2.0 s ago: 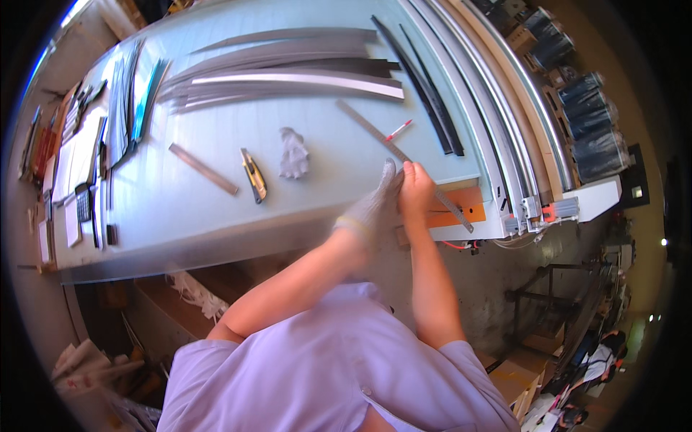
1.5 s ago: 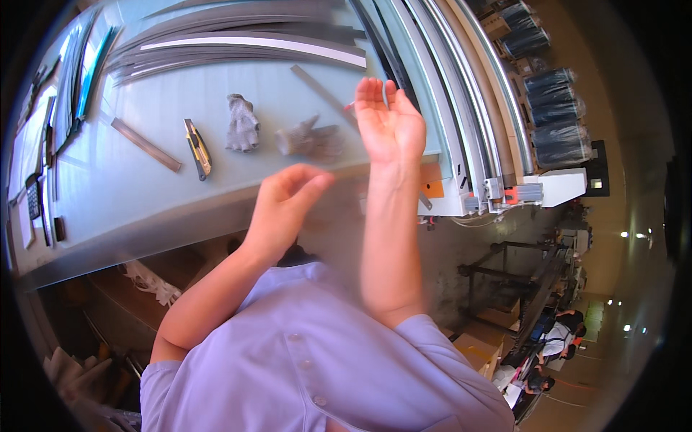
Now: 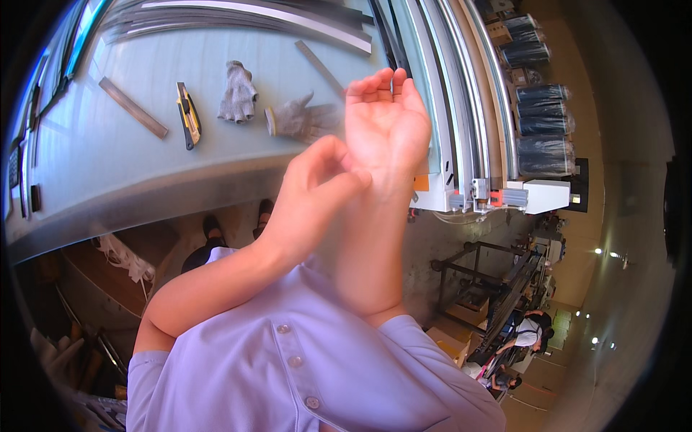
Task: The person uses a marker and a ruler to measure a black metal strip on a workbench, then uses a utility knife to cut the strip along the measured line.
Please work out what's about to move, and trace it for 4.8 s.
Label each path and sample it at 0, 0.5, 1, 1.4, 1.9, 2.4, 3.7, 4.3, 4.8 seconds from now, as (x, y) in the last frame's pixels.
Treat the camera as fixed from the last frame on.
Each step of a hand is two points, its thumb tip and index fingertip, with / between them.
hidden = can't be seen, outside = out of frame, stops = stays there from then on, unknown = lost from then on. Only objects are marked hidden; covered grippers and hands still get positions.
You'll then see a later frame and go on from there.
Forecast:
left hand: (362, 177)/(353, 175) (354, 179)/(350, 182) (339, 152)/(350, 172) (346, 150)/(352, 172) (362, 185)/(349, 181) (354, 189)/(348, 183) (355, 195)/(355, 188) (296, 190)/(297, 190) (270, 188)/(273, 186)
right hand: (409, 82)/(396, 74) (414, 86)/(403, 77) (384, 90)/(373, 86) (385, 92)/(374, 84) (396, 97)/(382, 87) (399, 97)/(384, 87) (397, 102)/(381, 92) (354, 144)/(348, 145) (97, 177)/(106, 164)

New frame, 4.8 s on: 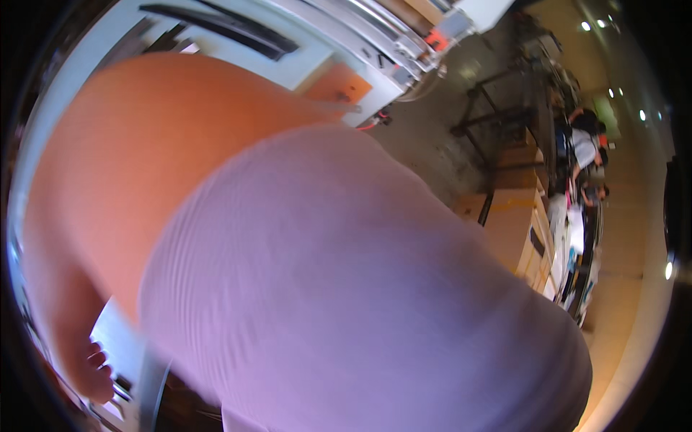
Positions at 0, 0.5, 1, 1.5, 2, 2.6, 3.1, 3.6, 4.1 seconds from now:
gray knit work glove: (145, 194) (145, 194) (145, 194) (168, 197) (151, 217) (169, 240) (163, 262) (175, 222) (181, 177)
left hand: (212, 238)/(214, 234) (225, 239)/(226, 232) (157, 228)/(155, 225) (161, 203)/(158, 197) (163, 241)/(151, 236) (151, 249)/(146, 244) (132, 221)/(155, 218) (122, 225)/(132, 221) (127, 218)/(138, 214)
right hand: (123, 344)/(120, 333) (134, 382)/(125, 372) (264, 193)/(267, 190) (199, 176)/(198, 177) (175, 218)/(162, 208) (167, 209)/(152, 203) (155, 247)/(140, 246) (192, 183)/(179, 186) (212, 148)/(191, 155)

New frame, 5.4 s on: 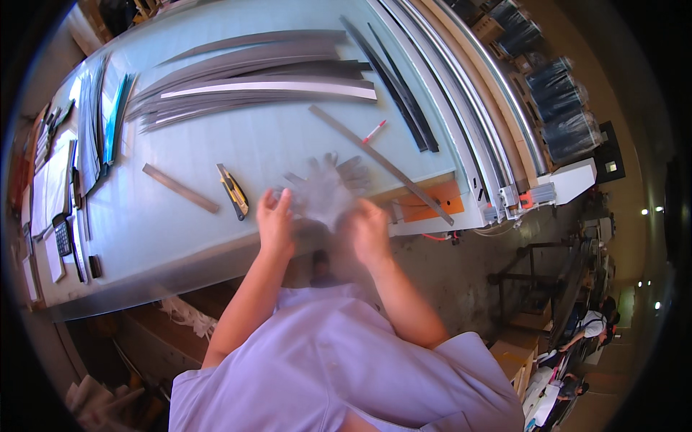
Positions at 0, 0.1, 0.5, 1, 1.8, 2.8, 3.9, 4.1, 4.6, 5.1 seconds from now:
gray knit work glove: (322, 194) (338, 199) (335, 220) (351, 222) (359, 210) (292, 188) hidden hidden hidden hidden
gray knit work glove: (350, 173) (350, 173) (350, 173) (350, 173) (350, 173) (350, 173) (350, 173) (350, 173) (352, 174) (389, 274)
left hand: (292, 188)/(291, 185) (290, 194)/(283, 189) (332, 227)/(329, 223) (334, 215)/(333, 213) (351, 223)/(347, 222) (315, 219)/(314, 220) (282, 325)/(279, 322) (302, 304)/(300, 297) (298, 231)/(297, 229) (359, 268)/(358, 264)
right hand: (346, 213)/(342, 201) (350, 205)/(346, 198) (348, 221)/(342, 221) (360, 196)/(356, 200) (388, 202)/(360, 203) (266, 174)/(268, 162) (366, 250)/(365, 250) (359, 223)/(360, 222) (316, 194)/(325, 187) (365, 274)/(357, 263)

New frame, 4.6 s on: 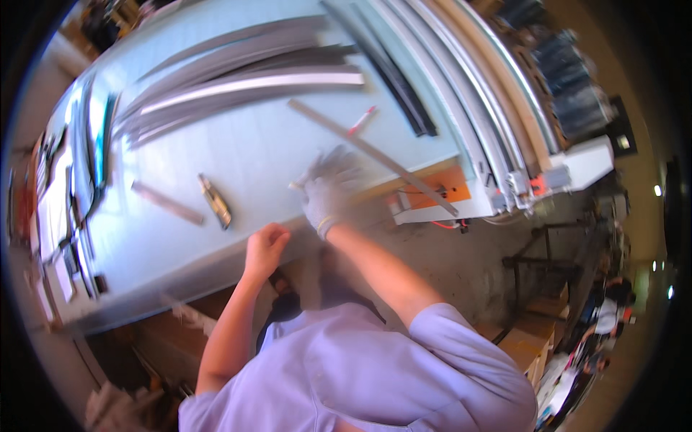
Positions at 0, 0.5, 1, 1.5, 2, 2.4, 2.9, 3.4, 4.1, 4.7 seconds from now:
wide black metal strip with blue end: hidden hidden (527, 386) (527, 386) (527, 386) (527, 386) (527, 386) (527, 386) (528, 384) (525, 360)
gray knit work glove: (330, 173) (357, 281) (444, 364) (484, 402) (492, 401) (529, 382) (538, 355) hidden hidden hidden
left hand: (283, 236)/(282, 233) (345, 276)/(343, 271) (431, 332)/(428, 332) (481, 399)/(488, 398) (488, 384)/(489, 384) (523, 376)/(520, 378) (530, 349)/(530, 339) (531, 349)/(528, 351) (521, 367)/(517, 368) (527, 345)/(523, 338)
right hand: (300, 195)/(310, 186) (348, 284)/(341, 271) (446, 357)/(438, 345) (475, 397)/(470, 395) (478, 403)/(478, 402) (519, 375)/(517, 376) (535, 359)/(533, 358) (536, 361)/(534, 360) (514, 375)/(514, 375) (515, 375)/(515, 371)

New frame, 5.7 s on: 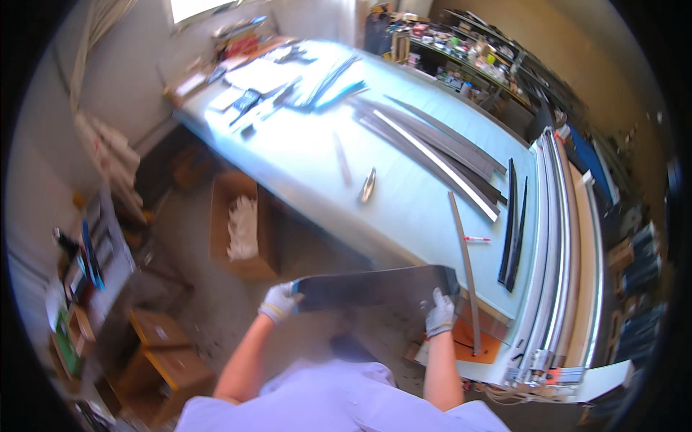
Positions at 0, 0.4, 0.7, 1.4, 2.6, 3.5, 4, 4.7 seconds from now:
long steel ruler: (467, 270) (467, 270) (467, 270) (467, 270) (436, 229) (448, 218) (425, 234) (428, 284)
wide black metal strip with blue end: (373, 287) (400, 226) (394, 221) stops
left hand: (301, 296)/(300, 295) (343, 238)/(339, 242) (317, 198)/(313, 203) (285, 173)/(280, 175) (286, 170)/(282, 172) (285, 173)/(282, 174) (282, 173)/(279, 172) (319, 209)/(328, 195)
right hand: (438, 288)/(435, 293) (478, 323)/(491, 336) (443, 336)/(463, 332) (444, 316)/(448, 324) (424, 239)/(426, 244) (416, 244)/(425, 239) (403, 250)/(417, 246) (431, 311)/(443, 300)

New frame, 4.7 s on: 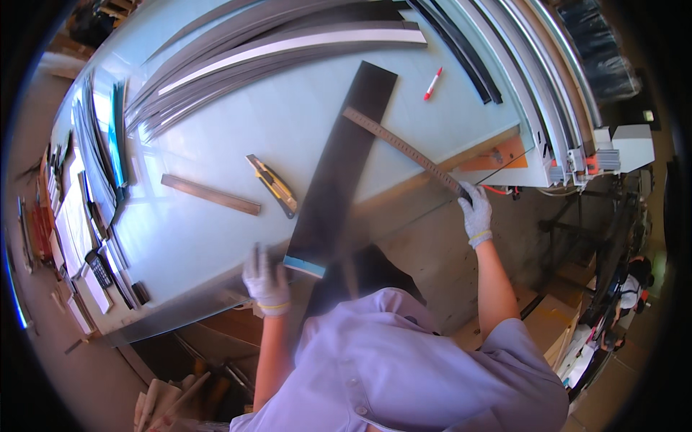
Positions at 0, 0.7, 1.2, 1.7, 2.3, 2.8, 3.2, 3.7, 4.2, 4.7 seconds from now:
long steel ruler: (416, 157) (436, 155) (434, 155) (438, 141) (446, 121) (445, 119) (446, 119) (448, 121) (510, 103) (503, 92)
wide black metal strip with blue end: (341, 164) (344, 159) (346, 157) (347, 155) stops
left hand: (280, 264)/(264, 246) (309, 254)/(299, 235) unknown
right hand: (462, 201)/(464, 183) (463, 181)/(463, 162) (462, 182)/(462, 162) (468, 174)/(470, 157) (474, 147)/(473, 130) (474, 144)/(473, 127) (474, 144)/(472, 127) (473, 144)/(472, 128) (509, 136)/(514, 128) (459, 92)/(461, 84)

